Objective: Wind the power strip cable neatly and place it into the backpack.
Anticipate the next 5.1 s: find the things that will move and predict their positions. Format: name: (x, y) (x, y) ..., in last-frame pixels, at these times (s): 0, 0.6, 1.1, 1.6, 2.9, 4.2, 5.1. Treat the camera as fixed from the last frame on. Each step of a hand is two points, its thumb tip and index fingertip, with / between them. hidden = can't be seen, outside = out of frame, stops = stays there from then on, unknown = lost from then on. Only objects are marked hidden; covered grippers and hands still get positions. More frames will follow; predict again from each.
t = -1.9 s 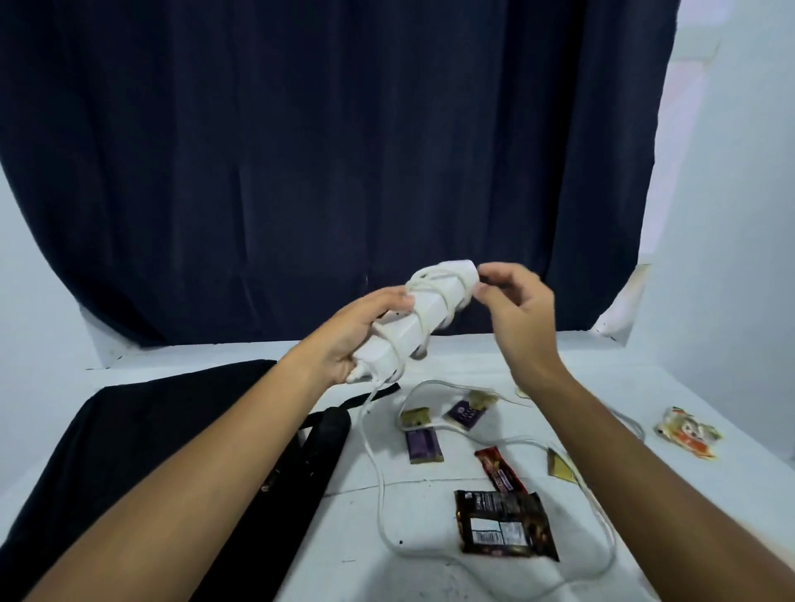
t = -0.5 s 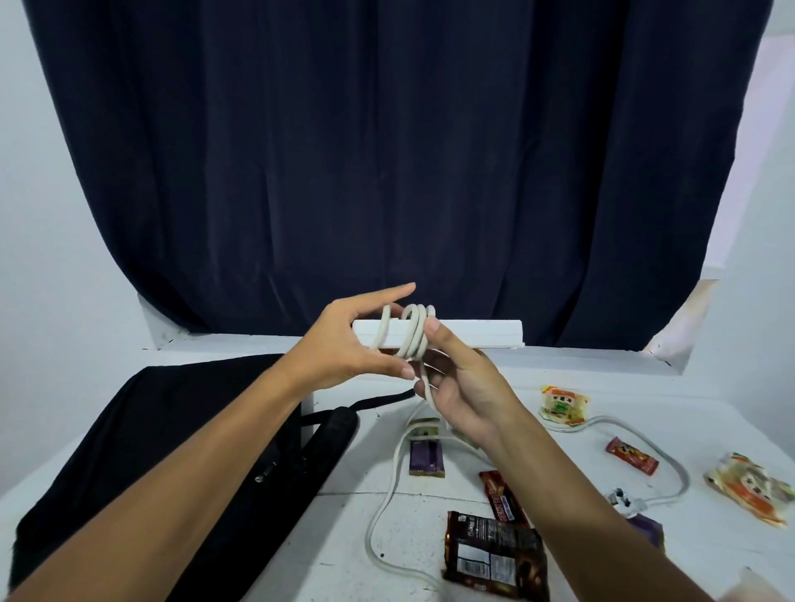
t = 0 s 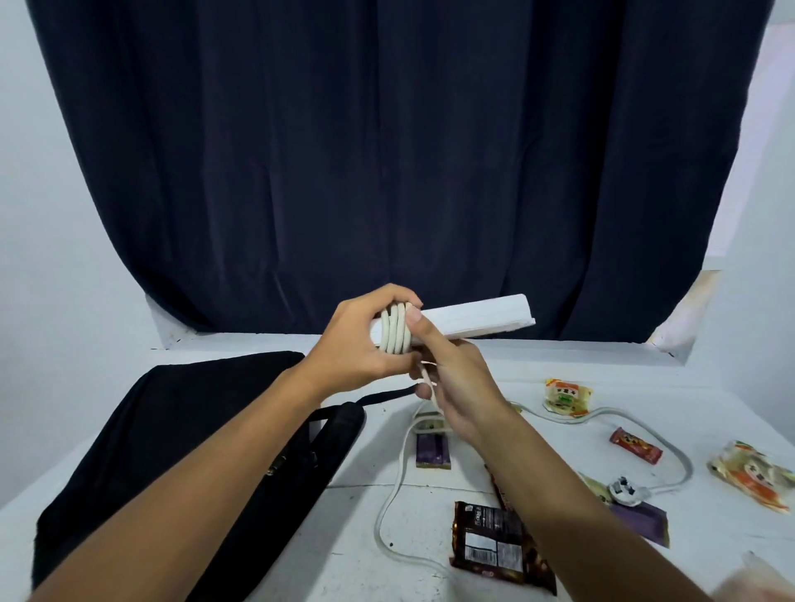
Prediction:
white power strip with cable: (445, 321) (374, 306) (413, 323) (426, 313) (403, 354) (428, 331) (445, 323)
left hand: (418, 356)/(417, 310) (356, 334)/(350, 300) (371, 361)/(373, 324) (401, 365)/(408, 287) (369, 366)/(366, 330) (413, 329)/(407, 299) (405, 366)/(391, 283)
right hand: (403, 314)/(390, 336) (425, 384)/(407, 373) (459, 313)/(455, 336) (404, 320)/(388, 321) (426, 309)/(433, 306) (400, 343)/(394, 334) (427, 323)/(407, 328)

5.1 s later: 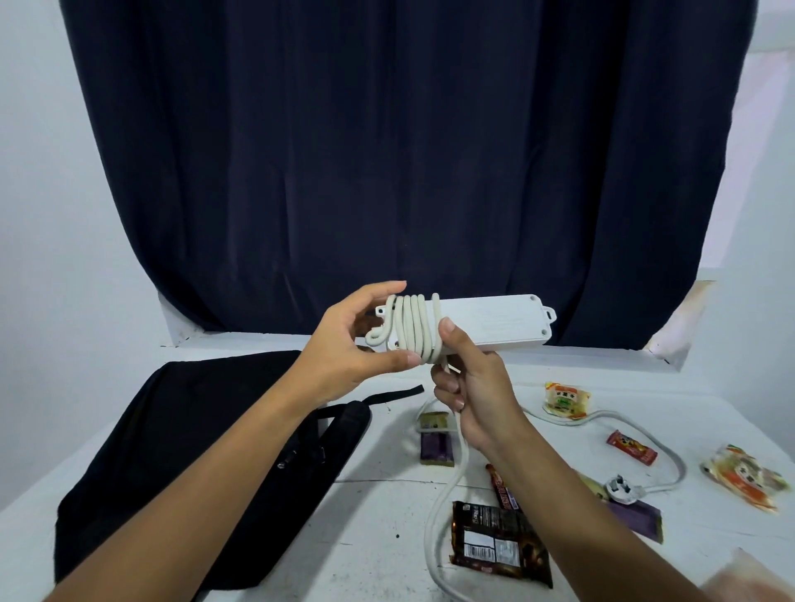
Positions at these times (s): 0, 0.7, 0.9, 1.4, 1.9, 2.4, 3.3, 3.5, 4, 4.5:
white power strip with cable: (457, 323) (465, 330) (473, 327) (433, 303) (409, 308) (407, 342) (420, 403) (416, 366) (412, 343) (416, 358)
left hand: (421, 361)/(407, 285) (459, 376)/(442, 304) (460, 373)/(448, 294) (429, 352)/(415, 310) (407, 340)/(394, 316) (389, 377)/(387, 321) (390, 439)/(398, 395) (387, 402)/(400, 339) (405, 362)/(404, 354) (380, 319)/(396, 360)
right hand: (442, 322)/(420, 327) (433, 331)/(432, 351) (432, 334)/(436, 339) (434, 318)/(443, 365) (417, 365)/(398, 362) (407, 411)/(382, 395) (430, 377)/(423, 361) (427, 348)/(423, 345) (393, 371)/(393, 377) (395, 362)/(394, 391)

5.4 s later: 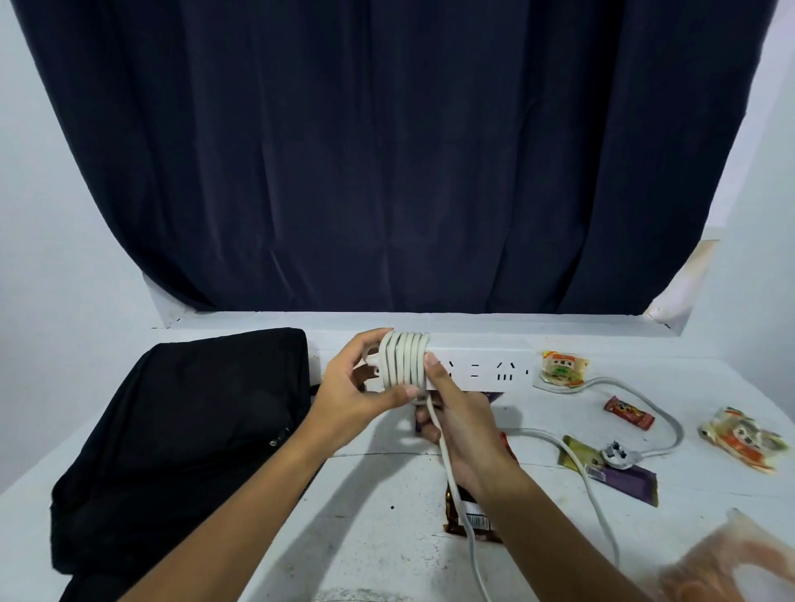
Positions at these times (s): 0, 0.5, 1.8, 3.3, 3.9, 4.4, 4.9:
white power strip with cable: (447, 369) (453, 338) (450, 339) (400, 350) (418, 318) (407, 333) (413, 336)
left hand: (418, 385)/(396, 332) (380, 319)/(399, 316) (437, 398)/(428, 292) (370, 384)/(385, 330) (411, 370)/(416, 287) (407, 379)/(392, 330) (409, 379)/(399, 337)
right hand: (426, 356)/(409, 380) (445, 332)/(439, 336) (439, 331)/(430, 342) (435, 332)/(432, 324) (424, 355)/(405, 337) (399, 339)/(389, 352) (410, 335)/(396, 366)

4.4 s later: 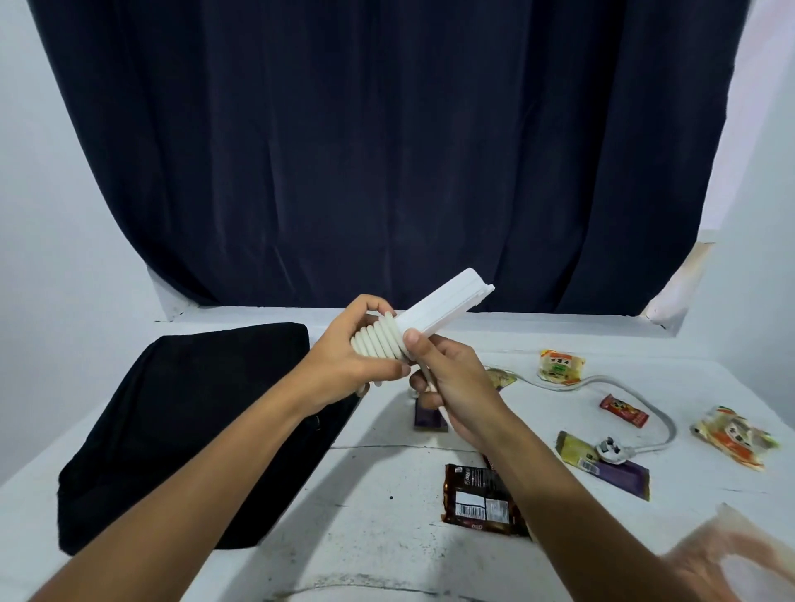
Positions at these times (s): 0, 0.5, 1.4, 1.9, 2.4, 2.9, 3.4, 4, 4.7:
white power strip with cable: (410, 325) (415, 329) (437, 339) (424, 333) (437, 396) (457, 357) (438, 335) (391, 315) (383, 366)
left hand: (409, 370)/(395, 323) (411, 369)/(401, 330) (425, 384)/(418, 305) (408, 371)/(408, 311) (407, 437)/(428, 369) (450, 411)/(449, 312) (436, 383)/(430, 326) (393, 352)/(386, 299) (362, 393)/(396, 348)
right hand: (402, 330)/(391, 344) (413, 327)/(398, 358) (437, 328)/(432, 368) (413, 375)/(412, 387) (456, 344)/(454, 339) (466, 386)/(462, 354) (434, 354)/(424, 345) (390, 326)/(394, 346) (391, 341)/(388, 340)

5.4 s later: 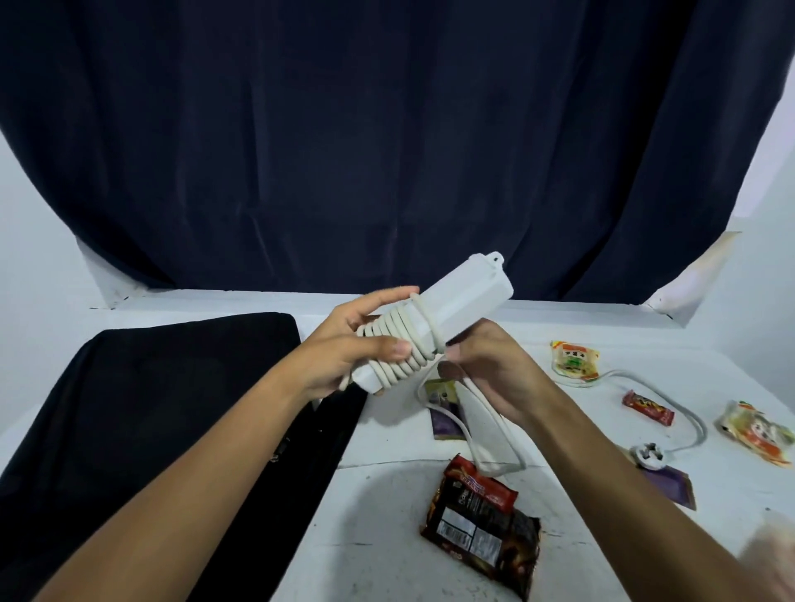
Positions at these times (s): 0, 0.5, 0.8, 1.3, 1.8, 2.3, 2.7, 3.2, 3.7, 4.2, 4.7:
white power strip with cable: (425, 325) (412, 321) (416, 318) (440, 317) (410, 317) (450, 367) (437, 317) (428, 333) (414, 323) (409, 396) (431, 355)
left hand: (411, 352)/(421, 295) (409, 352)/(402, 288) (408, 348)/(403, 280) (433, 365)/(435, 292) (378, 344)/(404, 284) (424, 419)/(461, 318) (444, 377)/(451, 301) (433, 383)/(448, 329) (417, 369)/(419, 308) (374, 424)/(418, 367) (420, 411)/(443, 349)
right hand: (437, 357)/(415, 332) (409, 318)/(406, 338) (414, 311)/(419, 343) (437, 305)/(439, 340) (459, 361)/(448, 360) (482, 312)/(481, 309) (466, 330)/(441, 311) (435, 336)/(430, 347) (427, 329)/(440, 365) (432, 343)/(433, 348) (452, 311)/(463, 327)

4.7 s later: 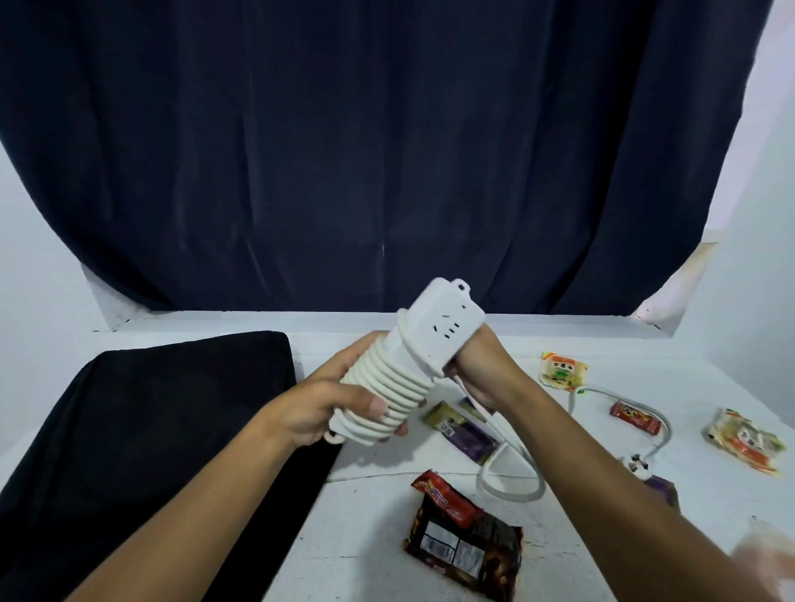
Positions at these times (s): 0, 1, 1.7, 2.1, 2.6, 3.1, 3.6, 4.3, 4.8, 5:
white power strip with cable: (404, 366) (388, 352) (390, 358) (375, 345) (370, 408) (370, 445) (396, 395) (384, 386) (391, 378) (374, 360)
left hand: (390, 418)/(417, 361) (392, 391)/(394, 337) (404, 394)/(397, 323) (391, 381)/(383, 316) (364, 444)/(400, 367) (354, 476)/(402, 418) (383, 439)/(410, 341) (387, 415)/(395, 350) (406, 422)/(399, 348) (389, 398)/(383, 336)
right hand: (425, 325)/(433, 339) (394, 342)/(404, 367) (397, 342)/(424, 372) (404, 358)/(416, 386) (408, 366)/(400, 369) (387, 396)/(386, 391) (415, 370)/(404, 368) (398, 388)/(395, 374) (388, 364)/(395, 375) (404, 391)/(408, 394)

